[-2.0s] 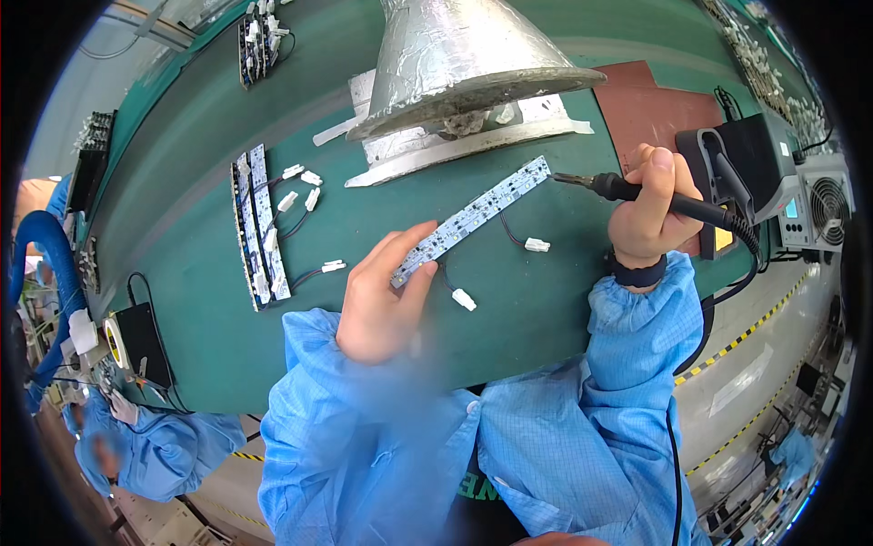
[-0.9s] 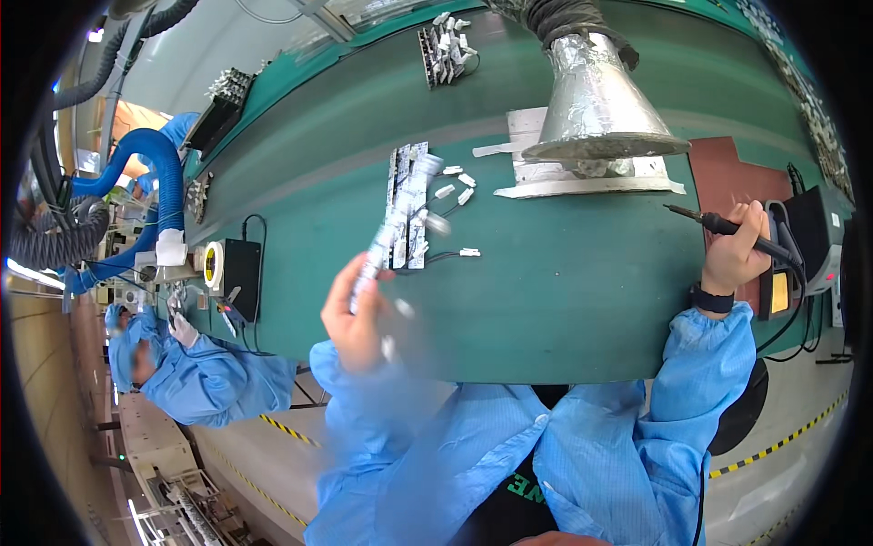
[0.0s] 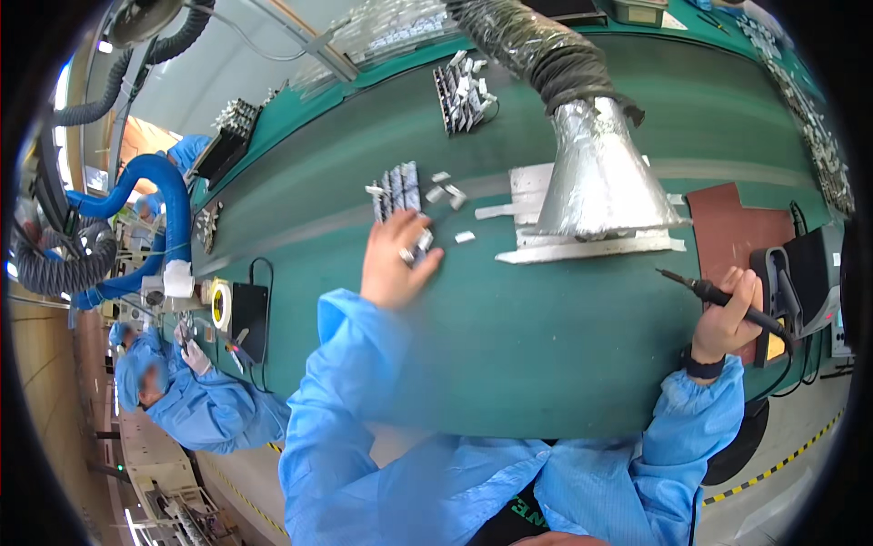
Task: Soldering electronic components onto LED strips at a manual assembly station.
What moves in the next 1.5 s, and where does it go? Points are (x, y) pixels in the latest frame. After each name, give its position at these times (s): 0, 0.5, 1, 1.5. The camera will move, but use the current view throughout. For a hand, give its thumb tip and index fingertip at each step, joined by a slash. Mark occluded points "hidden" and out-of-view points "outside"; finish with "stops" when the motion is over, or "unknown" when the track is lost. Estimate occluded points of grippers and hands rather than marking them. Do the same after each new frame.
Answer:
stack of LED strips: (398, 202) (380, 128) stops
stack of LED strips: (464, 96) (464, 96) (453, 66) (416, 261)
left hand: (437, 254)/(427, 222) (454, 113)/(420, 87) (470, 94)/(449, 90) (386, 288)/(382, 256)

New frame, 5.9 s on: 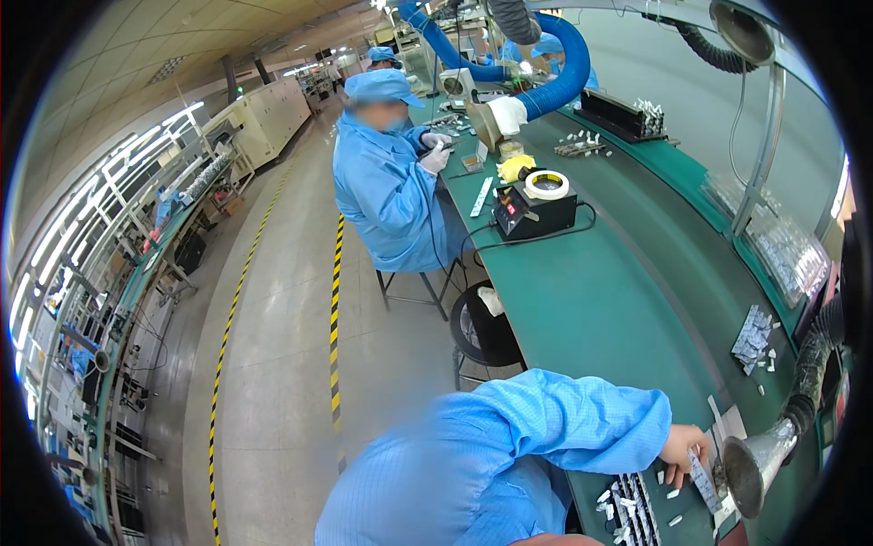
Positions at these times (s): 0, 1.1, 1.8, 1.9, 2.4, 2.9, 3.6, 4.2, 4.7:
black soldering iron: hidden (686, 545) (687, 527) (686, 527) (684, 528) (686, 527) outside stops
white LED strip with wires: (703, 480) (686, 488) stops
left hand: (681, 470)/(694, 464) (666, 482)/(685, 475) stops

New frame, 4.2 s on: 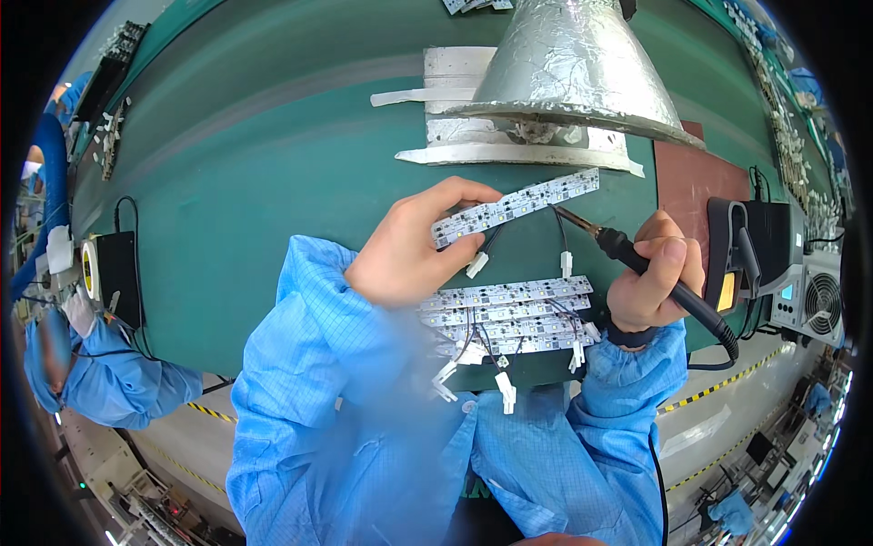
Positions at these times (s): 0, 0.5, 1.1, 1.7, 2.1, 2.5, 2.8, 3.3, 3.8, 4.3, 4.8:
black soldering iron: (649, 270) (649, 269) (685, 265) (686, 247) (685, 246) (686, 247) (703, 237) (699, 235) (698, 229) (700, 215) (720, 254)
white LED strip with wires: (517, 205) (517, 205) (519, 206) (516, 204) (517, 204) (518, 204) (511, 200) (304, 175) (299, 158) (296, 167) (296, 167)
white LED strip with wires: hidden hidden hidden hidden hidden hidden hidden hidden hidden (511, 293) (535, 217)
left hand: (473, 237)/(493, 199) (474, 238)/(493, 197) (474, 239)/(492, 198) (472, 237)/(488, 201) (471, 238)/(486, 202) (471, 239)/(485, 201) (470, 239)/(480, 199) (291, 232)/(286, 200) (301, 202)/(280, 183) (463, 301)/(459, 259) (482, 259)/(488, 238)
right hand: (671, 239)/(645, 252) (669, 238)/(644, 252) (718, 239)/(684, 254) (710, 216)/(680, 227) (704, 212)/(675, 223) (706, 213)/(675, 224) (734, 218)/(704, 234) (725, 213)/(698, 220) (722, 209)/(700, 205) (716, 199)/(707, 187) (751, 241)/(725, 238)

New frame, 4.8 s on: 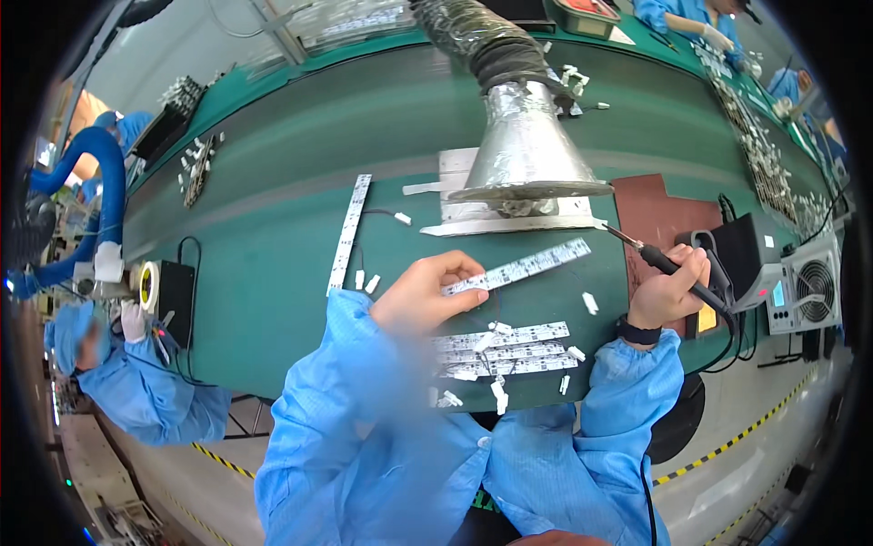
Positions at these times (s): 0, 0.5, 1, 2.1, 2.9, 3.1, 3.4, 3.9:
black soldering iron: (675, 270) (591, 314) (559, 312) (612, 292) (607, 288) (605, 288) (643, 281) (643, 267)
left hand: (480, 301)/(486, 288) (478, 282)/(489, 258) (478, 284)/(489, 260) (477, 283)/(488, 260) (477, 285)/(487, 261) (477, 286)/(487, 262) stops
right hand: (700, 250)/(677, 256) (602, 291)/(595, 304) (558, 291)/(562, 300) (627, 270)/(613, 287) (613, 257)/(603, 278) (611, 256)/(602, 277) (660, 250)/(640, 272) (653, 235)/(637, 257)

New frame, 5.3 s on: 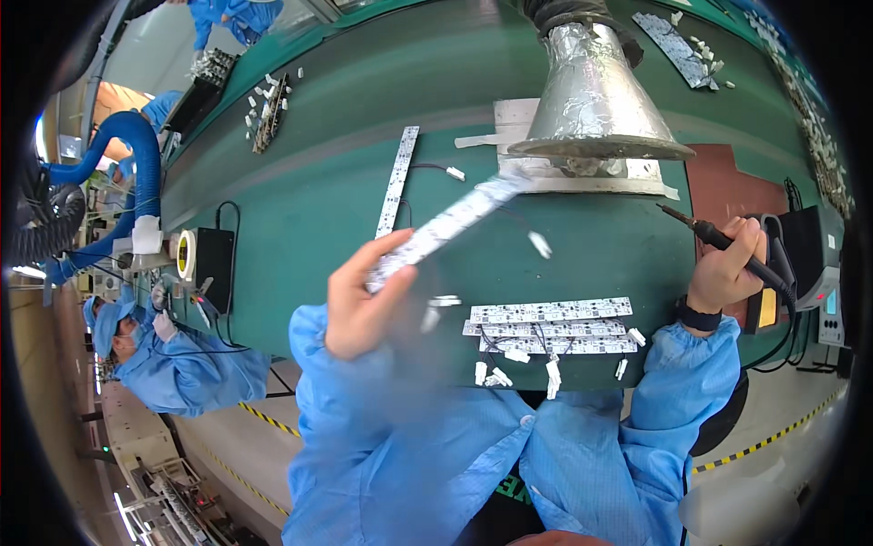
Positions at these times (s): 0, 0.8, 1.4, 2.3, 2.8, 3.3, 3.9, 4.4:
black soldering iron: (731, 246) (729, 243) (728, 266) (613, 311) (611, 310) (670, 281) (665, 279) (676, 277)
white LED strip with wires: (445, 227) (390, 191) stops
white LED strip with wires: (551, 310) (550, 310) (569, 238) stops
left hand: (409, 271)/(407, 236) (495, 330)/(501, 296) (532, 253)/(537, 229) (529, 252)/(537, 231) (528, 252)/(538, 231) (527, 261)/(538, 231) stops
right hand: (753, 222)/(731, 238) (744, 213)/(722, 227) (759, 248)/(734, 264) (607, 288)/(610, 290) (605, 285)/(609, 287) (683, 253)/(666, 262) (675, 251)/(662, 262) (689, 251)/(671, 262)

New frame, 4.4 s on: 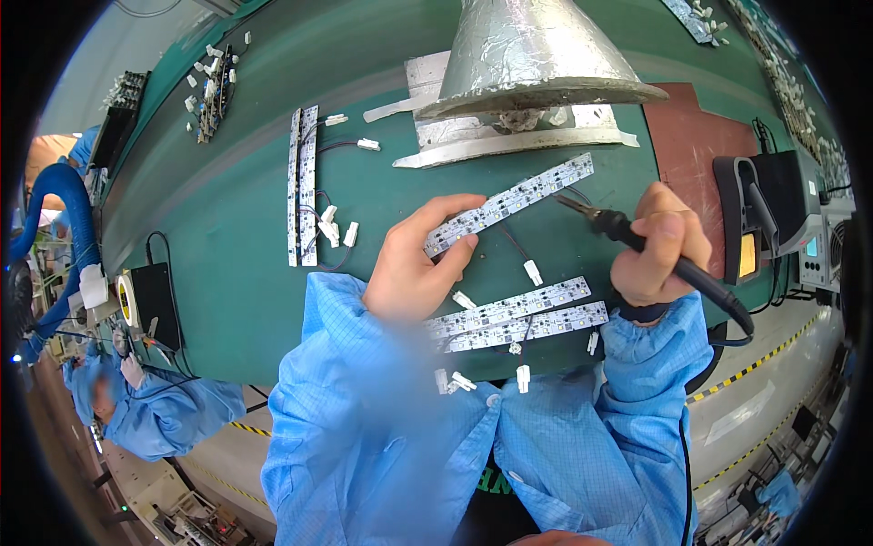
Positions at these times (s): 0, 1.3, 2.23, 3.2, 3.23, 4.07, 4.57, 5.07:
black soldering iron: (652, 247) (686, 215) (713, 212) (707, 201) (706, 203) (715, 222) (595, 306) (585, 301)
white LED strip with wires: (510, 202) (509, 202) (408, 245) (306, 190) stops
white LED strip with wires: (509, 308) (509, 308) (509, 308) (509, 308) (509, 308) (512, 215) stops
left hand: (472, 240)/(478, 203) (467, 244)/(472, 210) (363, 298)/(352, 256) (283, 237)/(275, 219) (282, 241)/(272, 221) (483, 261)/(486, 223) (476, 251)/(483, 208) (478, 253)/(485, 209)
right hand: (666, 217)/(644, 228) (696, 175)/(670, 190) (728, 178)/(701, 199) (730, 172)/(708, 194) (730, 172)/(708, 194) (747, 194)/(719, 210) (608, 283)/(599, 281) (586, 275)/(587, 277)

